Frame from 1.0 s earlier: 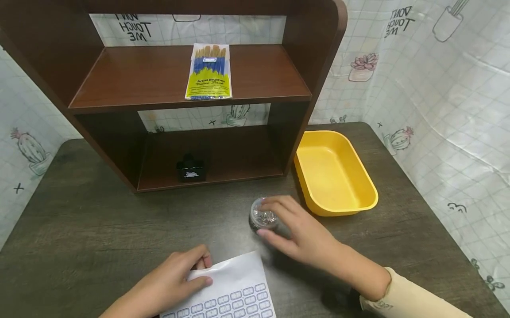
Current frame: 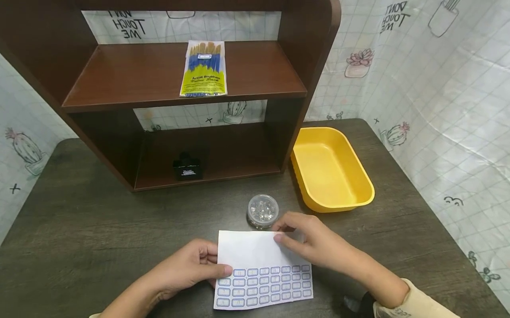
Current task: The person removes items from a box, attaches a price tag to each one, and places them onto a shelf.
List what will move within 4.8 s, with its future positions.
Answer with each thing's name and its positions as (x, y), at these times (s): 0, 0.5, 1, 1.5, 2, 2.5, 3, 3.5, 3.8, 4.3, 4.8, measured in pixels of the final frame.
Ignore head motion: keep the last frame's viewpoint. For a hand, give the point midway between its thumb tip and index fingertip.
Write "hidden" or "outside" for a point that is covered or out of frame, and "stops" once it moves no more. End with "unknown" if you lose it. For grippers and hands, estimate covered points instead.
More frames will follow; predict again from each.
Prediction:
white sheet of blue-bordered labels: (264, 269) (263, 277) (269, 278) (270, 280) (259, 288) stops
small blue-bordered price sticker: hidden hidden hidden (233, 288) (248, 274) (255, 270) (254, 272) (266, 243) (266, 230) stops
left hand: (245, 268) (250, 276) (251, 279) (242, 275) (223, 282) (240, 239) (271, 208) stops
right hand: (281, 238) (258, 272) (251, 281) (249, 286) (261, 273) (267, 269) (267, 271) (277, 245) (280, 233) stops

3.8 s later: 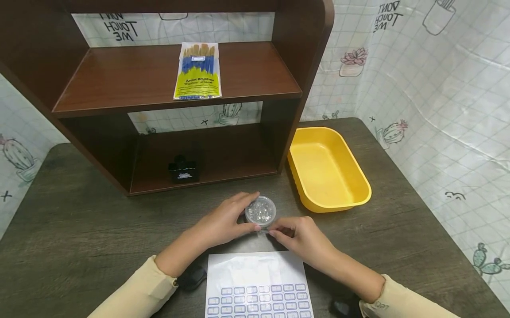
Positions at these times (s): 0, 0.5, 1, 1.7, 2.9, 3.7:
right hand: (278, 235) (278, 233) (277, 232) (273, 211) (274, 211) (269, 211)

